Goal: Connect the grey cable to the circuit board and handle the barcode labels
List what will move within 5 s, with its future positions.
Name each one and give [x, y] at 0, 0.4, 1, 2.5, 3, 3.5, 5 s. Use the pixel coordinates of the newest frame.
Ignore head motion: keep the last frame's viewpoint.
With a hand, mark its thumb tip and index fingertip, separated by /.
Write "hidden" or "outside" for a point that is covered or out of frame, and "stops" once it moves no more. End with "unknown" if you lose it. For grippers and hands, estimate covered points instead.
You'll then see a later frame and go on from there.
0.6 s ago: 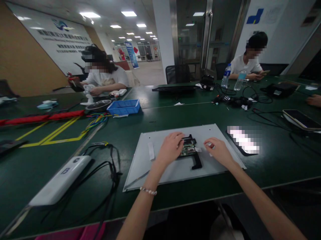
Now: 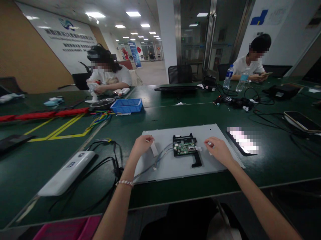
long white tape strip: [154, 149] [158, 149] [158, 153] [160, 154] [156, 148] [154, 142] [154, 145]
small white tape piece: [199, 149] [199, 149] [199, 149] [199, 149] [211, 141] stops
left hand: [153, 141]/[154, 140] [157, 144]/[158, 144] [162, 161]/[165, 153] [167, 167]/[168, 163] [158, 152]/[161, 148] [158, 152]/[160, 153] [178, 128]/[180, 126]
right hand: [208, 145]/[205, 144] [189, 156]/[183, 151] [164, 189]/[160, 166] [201, 152]/[199, 149] [216, 142]/[211, 140] [219, 142]/[215, 138] [218, 142]/[213, 141]

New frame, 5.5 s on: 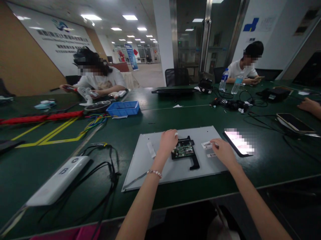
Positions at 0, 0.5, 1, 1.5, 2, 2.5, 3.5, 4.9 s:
small white tape piece: [177, 134] [176, 134] [176, 134] [177, 134] [175, 135] [195, 136] [194, 133] [187, 136]
left hand: [176, 136]/[177, 133] [176, 144]/[175, 137] [176, 144]/[174, 138] [174, 144]/[174, 139] [174, 144]/[174, 140] [175, 144]/[173, 139] [182, 158]/[176, 135] [184, 156]/[177, 135]
right hand: [214, 145]/[210, 143] [212, 146]/[210, 141] [211, 145]/[207, 140] [179, 137]/[177, 134] [177, 135]/[178, 136] [198, 136]/[199, 137] [195, 134]/[195, 135] [188, 137]/[186, 136]

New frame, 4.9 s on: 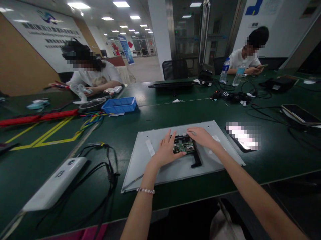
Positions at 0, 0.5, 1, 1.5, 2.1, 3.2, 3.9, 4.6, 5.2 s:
long white tape strip: [150, 147] [150, 147] [150, 147] [150, 147] [150, 147] [150, 147] [153, 151] [158, 162] [158, 159]
small white tape piece: [216, 138] [211, 135] [214, 139] [200, 144] [197, 146] stops
left hand: [184, 154]/[176, 132] [190, 155]/[191, 139] [189, 153]/[190, 138] [193, 156]/[194, 140] [195, 158]/[198, 145] [159, 133]/[159, 128] [149, 143]/[149, 142] [151, 158]/[150, 151] [159, 162]/[157, 158]
right hand: [189, 133]/[185, 132] [208, 139]/[206, 134] [217, 138]/[214, 136] [203, 143]/[202, 143] [199, 145]/[197, 144] [199, 141]/[197, 142] [200, 141]/[197, 141] [171, 180]/[163, 166] [171, 189]/[165, 175]

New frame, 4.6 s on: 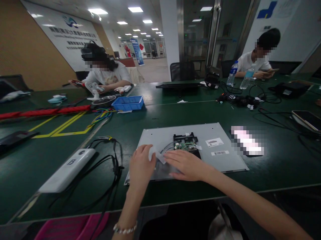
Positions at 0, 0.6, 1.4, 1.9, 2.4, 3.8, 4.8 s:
long white tape strip: [160, 157] [161, 154] [158, 151] [158, 151] [144, 130] [151, 145] [151, 145]
small white tape piece: [199, 147] [199, 147] [199, 147] [199, 145] [201, 143] [214, 136] [209, 135]
small white tape piece: [187, 135] [187, 135] [187, 135] [187, 135] [187, 135] [194, 126] [192, 126]
left hand: [154, 153]/[154, 147] [161, 158]/[160, 154] [167, 165]/[167, 161] [163, 163]/[166, 164] [145, 141]/[148, 140] [192, 125]/[192, 127] [161, 140]/[157, 133]
right hand: [171, 176]/[164, 161] [171, 184]/[166, 171] [204, 144]/[201, 142] [202, 147]/[198, 146] [201, 148]/[198, 144] [215, 134]/[215, 136] [208, 136]/[206, 130]

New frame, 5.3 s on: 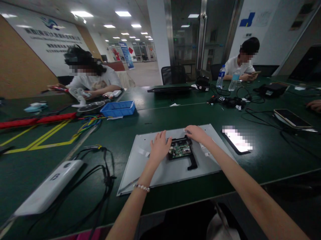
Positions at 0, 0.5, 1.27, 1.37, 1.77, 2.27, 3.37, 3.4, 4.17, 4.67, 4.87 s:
small white tape piece: [185, 131] [189, 130] [193, 133] [193, 133] [193, 133] [192, 132] [174, 138] [174, 138] [174, 138] hidden hidden
left hand: [170, 138]/[166, 132] [179, 144]/[174, 136] [179, 144]/[176, 138] [179, 144]/[176, 138] [177, 143]/[175, 137] [176, 143]/[174, 136] [175, 145]/[171, 138] [175, 145]/[171, 137] [175, 145]/[170, 137] [185, 149]/[187, 141] [188, 154]/[192, 147]
right hand: [187, 134]/[185, 131] [192, 130]/[190, 132] [204, 143]/[202, 143] [205, 143]/[202, 143] [197, 137]/[195, 135] [195, 133]/[195, 135] [177, 139]/[175, 141] [177, 139]/[175, 141] [177, 140]/[173, 138] [210, 142]/[204, 139] [209, 143]/[205, 141]

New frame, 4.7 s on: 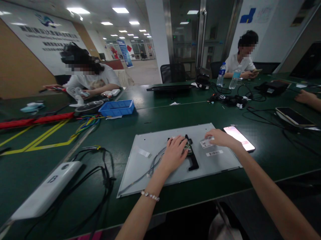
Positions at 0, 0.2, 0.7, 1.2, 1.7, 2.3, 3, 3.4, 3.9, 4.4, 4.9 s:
long white tape strip: [144, 153] [144, 153] [144, 153] [144, 153] [144, 153] [144, 153] [149, 156] [154, 165] [153, 165] [153, 165] [156, 168]
small white tape piece: [210, 139] [207, 140] [198, 145] [195, 148] stops
left hand: [186, 150]/[188, 141] [189, 154]/[193, 147] [189, 154]/[193, 147] [189, 155]/[195, 150] [190, 156]/[194, 151] [139, 144]/[135, 139] [142, 151]/[145, 150] [149, 159]/[149, 154] [152, 170]/[153, 163] [154, 170]/[152, 160] [159, 171]/[155, 160]
right hand: [211, 141]/[205, 139] [210, 142]/[206, 141] [201, 144]/[199, 142] [196, 147]/[195, 147] [195, 148]/[194, 148] [198, 147]/[195, 147] [197, 147]/[194, 147] [171, 175]/[165, 163] [157, 198]/[155, 173] [159, 200]/[157, 176] [200, 154]/[194, 150]

